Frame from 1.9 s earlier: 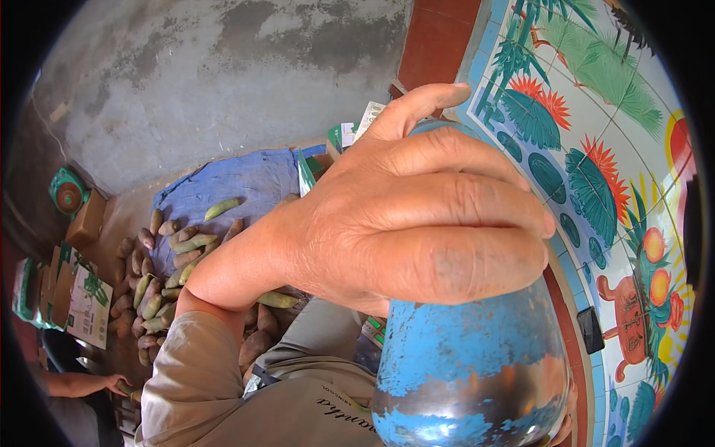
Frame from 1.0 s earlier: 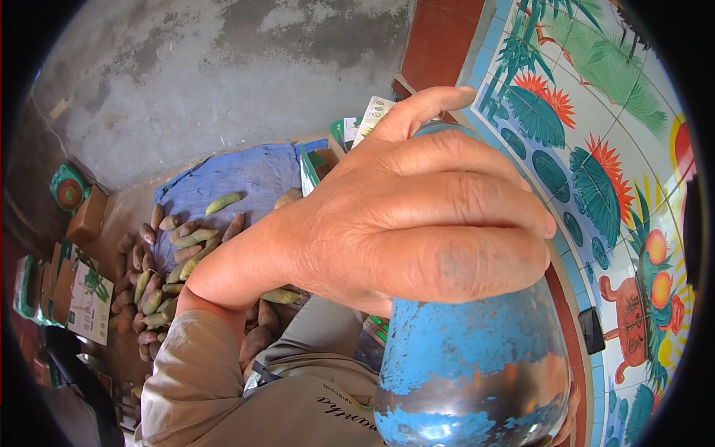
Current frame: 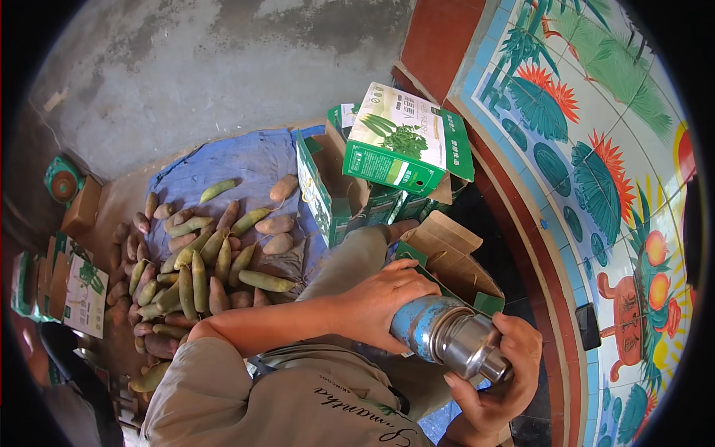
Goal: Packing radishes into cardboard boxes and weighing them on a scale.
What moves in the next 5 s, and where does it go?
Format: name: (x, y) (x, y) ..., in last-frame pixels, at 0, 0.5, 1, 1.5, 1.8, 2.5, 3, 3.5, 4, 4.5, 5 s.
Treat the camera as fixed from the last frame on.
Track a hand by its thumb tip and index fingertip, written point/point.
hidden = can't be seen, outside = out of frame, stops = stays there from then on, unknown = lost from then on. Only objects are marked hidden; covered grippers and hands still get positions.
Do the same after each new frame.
blue metal thermos bottle: (433, 329) (422, 327) (416, 337) (415, 333) (417, 325) (416, 329) (417, 331) (418, 331) (417, 330) (430, 333) (531, 393)
steel thermos cap: (483, 352) (474, 338) (456, 346) (449, 336) (456, 326) (451, 329) (453, 333) (450, 332) (447, 331) (466, 336) (557, 400)
left hand: (408, 346)/(440, 295) (405, 353)/(431, 299) (399, 359)/(431, 309) (396, 358)/(429, 309) (403, 351)/(427, 300) (403, 353)/(430, 304) (405, 353)/(431, 306) (407, 354)/(434, 309) (405, 351)/(429, 304) (413, 358)/(439, 314) (396, 301)/(410, 259)
right hand: (446, 379)/(509, 342) (435, 369)/(502, 316) (446, 371)/(461, 333) (432, 371)/(459, 320) (434, 363)/(484, 292) (427, 362)/(469, 293) (432, 357)/(471, 295) (433, 365)/(466, 304) (427, 359)/(462, 304) (502, 362)/(492, 359) (577, 419)/(570, 417)

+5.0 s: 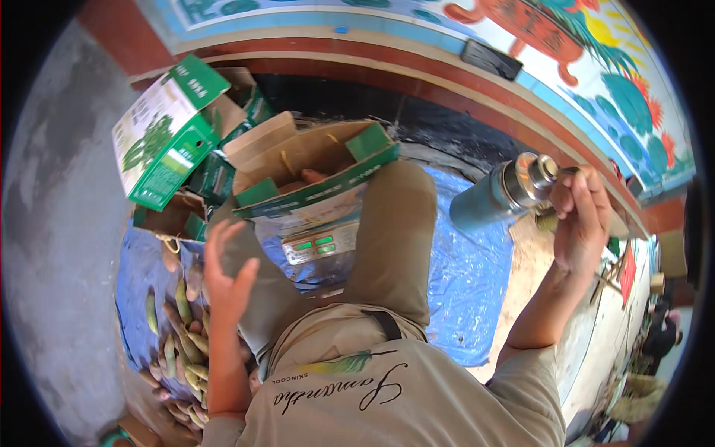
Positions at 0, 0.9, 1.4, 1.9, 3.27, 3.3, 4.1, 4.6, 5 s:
blue metal thermos bottle: (492, 197) (506, 249) (519, 261) (532, 264) (516, 189) (515, 189) (504, 192) (509, 191) (509, 186)
steel thermos cap: (533, 177) (528, 247) (540, 261) (550, 266) (534, 185) (532, 185) (520, 186) (525, 184) (522, 178)
left hand: (262, 264)/(232, 222) (214, 230)/(199, 206) unknown
right hand: (583, 179)/(572, 183) (540, 245)/(538, 245) (549, 261)/(547, 259) (555, 269)/(555, 267) (544, 191)/(540, 187) (541, 188)/(538, 185) (518, 186)/(518, 190) (520, 181)/(532, 189) (499, 161)/(506, 157)

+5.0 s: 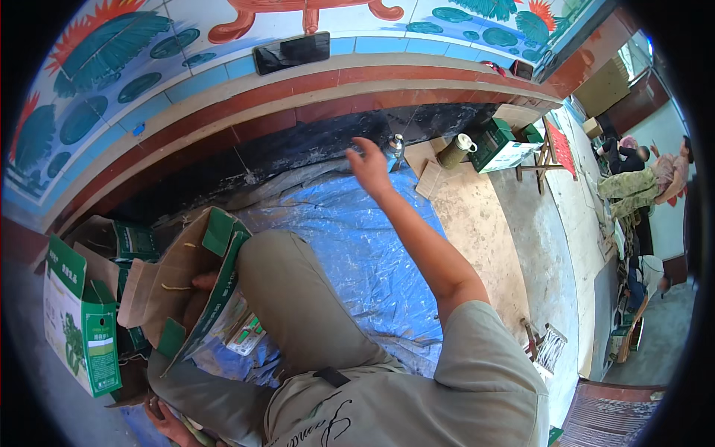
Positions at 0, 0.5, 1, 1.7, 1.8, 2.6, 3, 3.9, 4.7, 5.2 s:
green cardboard box with rope handles: (190, 291) (188, 292) (199, 284) (198, 294) (198, 294) (184, 284) (193, 277) (349, 211) (470, 287) (449, 329)
left hand: (157, 396)/(146, 389) (226, 422)/(217, 419) (278, 426)/(270, 428) (210, 427)/(202, 426) (198, 426)/(190, 425) (182, 346)/(156, 330) (180, 337)/(167, 332) (302, 241)/(298, 233) (255, 269)/(249, 255) (147, 372)/(144, 362)
right hand: (360, 152)/(366, 141) (208, 293)/(198, 272) (231, 307)/(219, 294) (233, 266)/(229, 253) (231, 265)/(226, 253) (194, 235)/(182, 219) (204, 227)/(206, 222) (394, 191)/(397, 190) (515, 254)/(513, 252) (477, 239)/(479, 221)

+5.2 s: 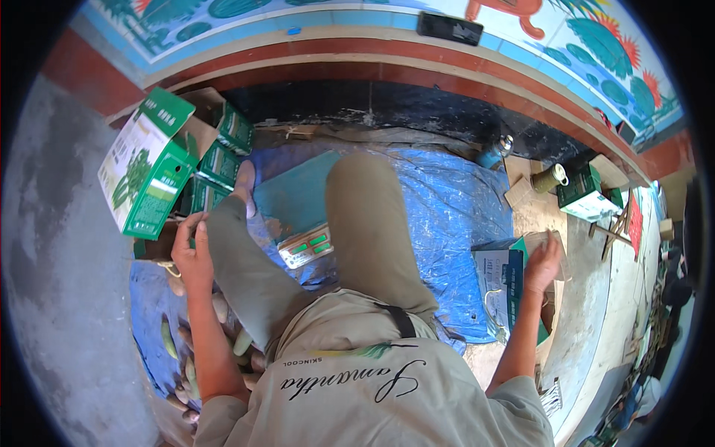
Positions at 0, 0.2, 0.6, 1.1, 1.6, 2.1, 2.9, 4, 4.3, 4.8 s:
green cardboard box with rope handles: (149, 162) (149, 162) (149, 162) (149, 162) (149, 162) (149, 162) (150, 165) (129, 152) (206, 124) (299, 149)
left hand: (203, 225)/(205, 216) (197, 245)/(198, 237) (196, 274)/(197, 267) (195, 284)/(196, 278) (201, 288)/(203, 283) (208, 291)/(208, 287) (180, 183)/(167, 174) (70, 184)/(71, 179) (106, 180)/(112, 174) (223, 174)/(225, 164)
right hand: (544, 246)/(552, 231) (495, 223)/(496, 210) (450, 220)/(448, 215) (403, 242)/(398, 244) (407, 240)/(401, 242) (458, 170)/(450, 171) (342, 120)/(340, 121) (349, 122)/(347, 116) (376, 67)/(366, 71) (402, 70)/(380, 90)

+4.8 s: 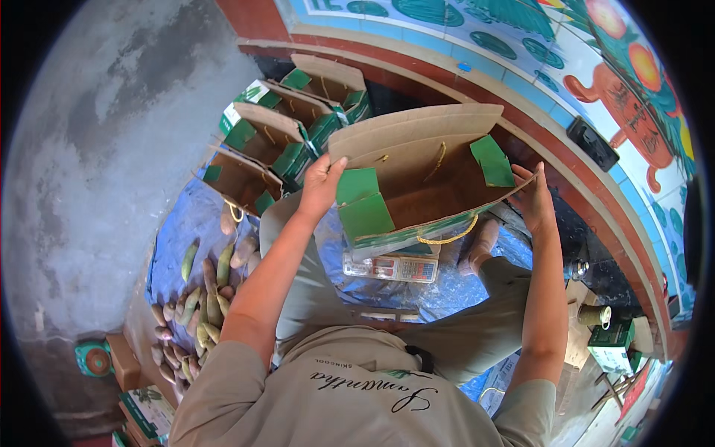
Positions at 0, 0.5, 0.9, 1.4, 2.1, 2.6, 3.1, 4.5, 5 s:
green cardboard box with rope handles: (422, 179) (411, 192) (409, 194) (409, 192) (418, 190) (418, 190) (418, 190) (401, 191) (402, 187)
green radish with thin root: hidden hidden hidden hidden (230, 400) (230, 400) (235, 396) (218, 267) (212, 193)
left hand: (348, 162)/(352, 153) (345, 177)/(332, 161) (352, 183)/(321, 169) (274, 206)/(268, 191) (281, 360)/(274, 356) (303, 394)/(287, 389) (264, 395)/(254, 392) (215, 263)/(191, 261) (195, 194)/(178, 190)
right hand: (545, 164)/(516, 168) (496, 179)/(490, 192) (487, 186)/(488, 194) (481, 189)/(487, 196) (511, 166)/(518, 170) (519, 159)/(525, 165) (519, 161)/(524, 166) (439, 217)/(442, 215) (437, 213)/(433, 210)

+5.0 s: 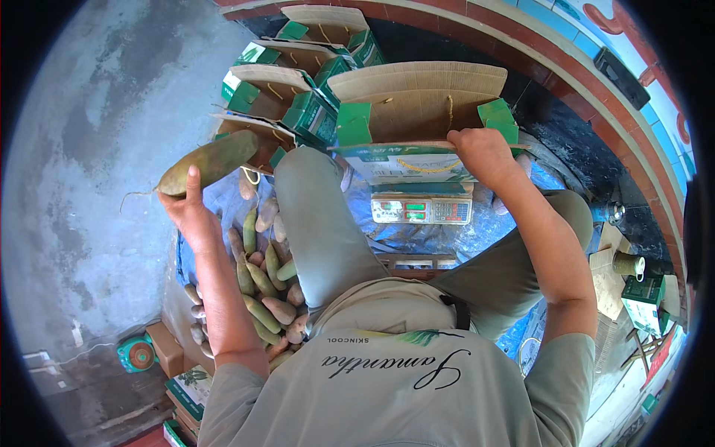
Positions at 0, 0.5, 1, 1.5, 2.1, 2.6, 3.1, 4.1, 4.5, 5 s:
green cardboard box with rope handles: (422, 123) (422, 126) (423, 124) (425, 124) (420, 121) (432, 115) (434, 109) (426, 111) (421, 118) (422, 118)
green radish with thin root: (209, 162) (334, 100) (423, 116) hidden hidden hidden hidden hidden hidden hidden
short green radish: (312, 350) (312, 350) (312, 350) (312, 350) (312, 350) (312, 350) (312, 350) (291, 333) (298, 333) (291, 317)
left hand: (194, 169)/(177, 170) (333, 99)/(303, 85) (419, 141)/(412, 104) (415, 125)/(421, 124) (277, 232)/(272, 225) (329, 349)/(319, 343) (330, 364)/(317, 357) (279, 321)/(272, 324) (292, 315)/(284, 314) (289, 307)/(279, 300)
right hand: (465, 147)/(461, 145) (462, 152)/(457, 150) (461, 154)/(456, 153) (465, 146)/(463, 144) (460, 139)/(467, 138) (466, 130)/(469, 124) (467, 125)/(472, 112) (464, 131)/(464, 124) (461, 137)/(463, 132) (461, 141)/(462, 135)

